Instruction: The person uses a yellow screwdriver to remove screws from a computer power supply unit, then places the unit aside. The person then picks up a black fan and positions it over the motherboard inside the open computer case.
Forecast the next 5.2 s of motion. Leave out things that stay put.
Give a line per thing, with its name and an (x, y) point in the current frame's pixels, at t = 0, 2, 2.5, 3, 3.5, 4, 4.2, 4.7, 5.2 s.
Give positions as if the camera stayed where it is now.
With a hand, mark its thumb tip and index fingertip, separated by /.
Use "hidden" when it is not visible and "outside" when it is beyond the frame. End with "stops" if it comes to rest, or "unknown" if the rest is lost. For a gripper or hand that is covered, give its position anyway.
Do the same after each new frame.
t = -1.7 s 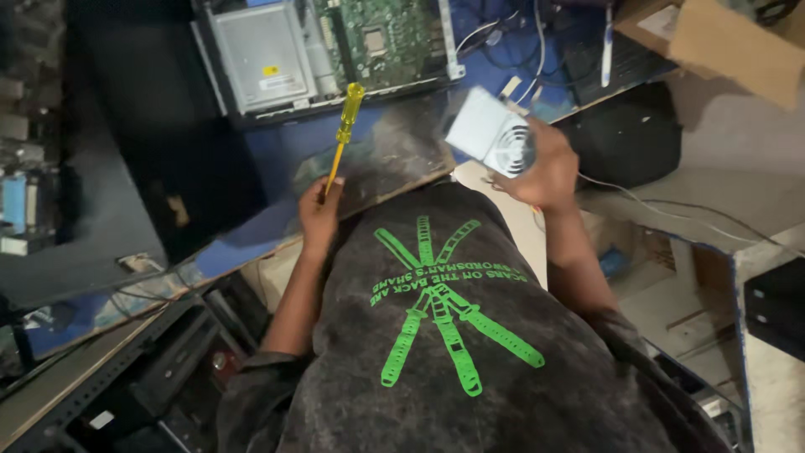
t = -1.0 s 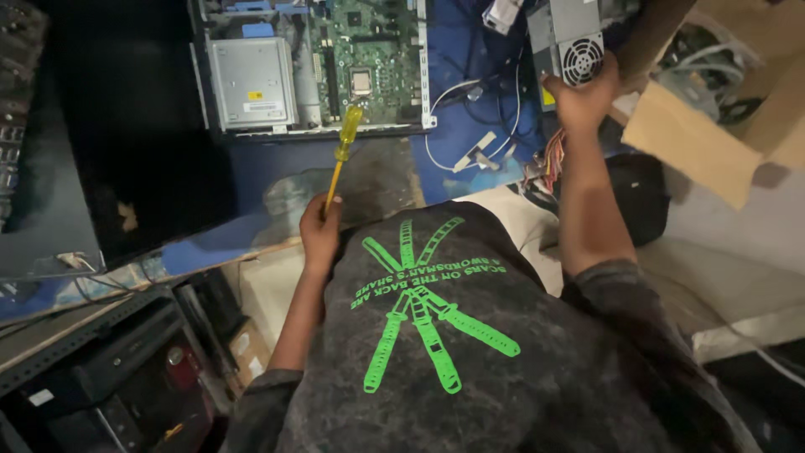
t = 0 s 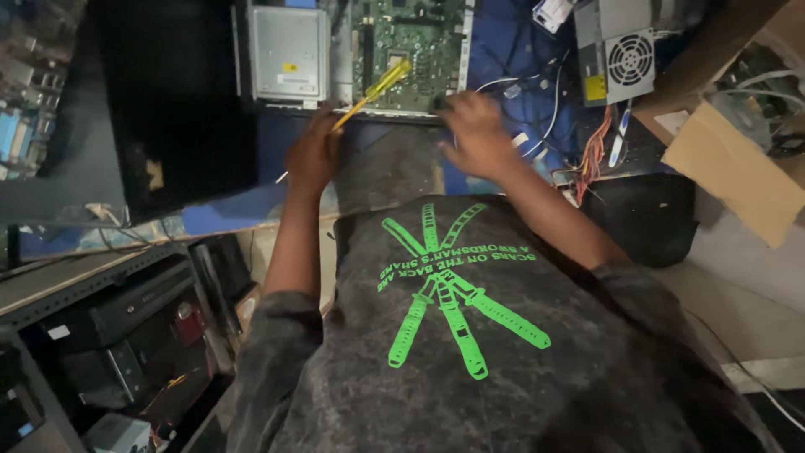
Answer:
yellow screwdriver: (362, 102) (381, 160) (361, 167) (355, 147) (382, 86) (381, 83) (386, 80) (390, 87) (356, 102)
black cooling fan: hidden hidden hidden hidden (429, 128) (411, 149) (417, 155) (446, 145) (454, 133)
open computer case: (358, 53) (364, 105) stops
left hand: (343, 123)/(340, 109) (376, 199)/(367, 199) (369, 207)/(365, 208) (364, 192)/(363, 191) (404, 168)/(391, 130) (401, 162)/(386, 129) (411, 165)/(385, 123) (407, 145)/(392, 123) (371, 145)/(365, 132)

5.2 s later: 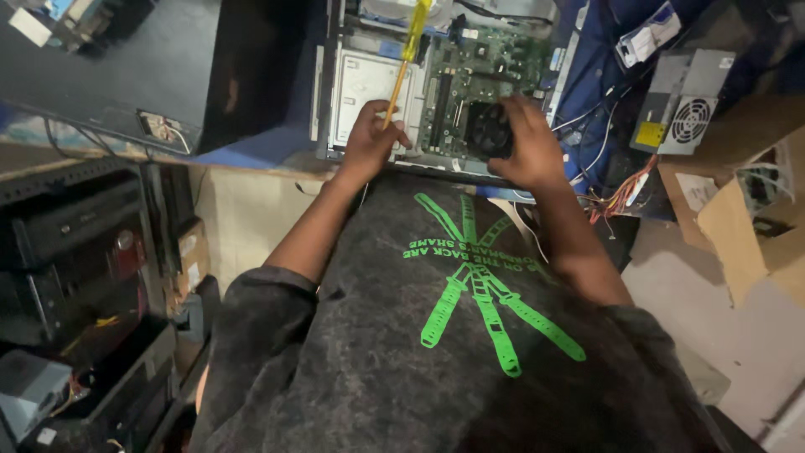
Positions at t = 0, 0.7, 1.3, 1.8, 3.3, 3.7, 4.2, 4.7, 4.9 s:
yellow screwdriver: (405, 63) (407, 67) (410, 66) (411, 65) (411, 61) (411, 60) (410, 58) (404, 76) (398, 81)
black cooling fan: (491, 128) (479, 120) (478, 118) stops
left hand: (408, 115)/(402, 98) (413, 117)/(405, 100) (414, 114)/(408, 98) (415, 113)/(409, 97) (415, 109)/(410, 95) (415, 108)/(410, 93) (414, 105)/(409, 92) (398, 133)/(391, 112) (389, 135)/(383, 116)
right hand: (492, 161)/(503, 95) (491, 153)/(488, 88) (492, 151)/(490, 83) (493, 147)/(492, 81) (495, 148)/(493, 81) (495, 149)/(494, 80) (486, 144)/(521, 73) (481, 151)/(486, 152) (470, 155)/(478, 160)

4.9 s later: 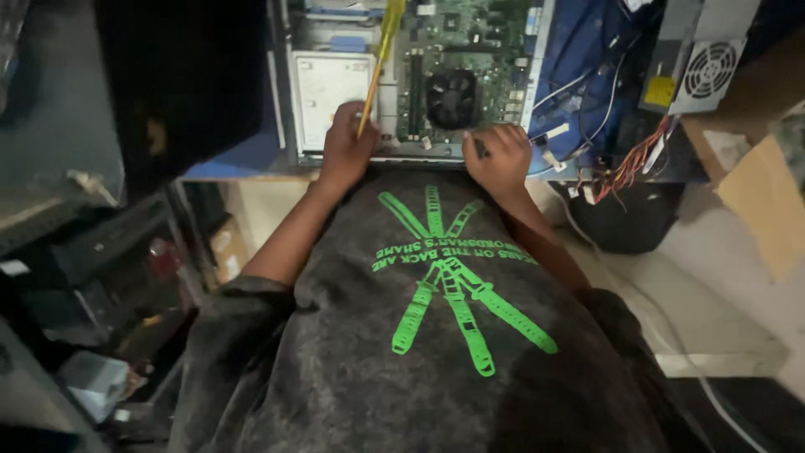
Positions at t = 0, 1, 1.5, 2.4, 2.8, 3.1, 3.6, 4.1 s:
yellow screwdriver: (380, 63) (377, 46) (370, 43) (456, 110) (473, 105) (480, 103) (475, 115) (467, 139)
left hand: (378, 121)/(370, 102) (398, 97)/(376, 86) (384, 84)/(370, 81) (433, 127)/(434, 108) (453, 115)/(458, 95) (457, 115)/(462, 95) (457, 113)/(473, 98) (461, 134)/(468, 113)
right hand: (465, 132)/(474, 137) (457, 119)/(463, 112) (427, 123)/(435, 112) (452, 136)/(460, 96) (465, 128)/(472, 93) (468, 125)/(477, 89) (472, 146)/(481, 107) (441, 162)/(471, 138)

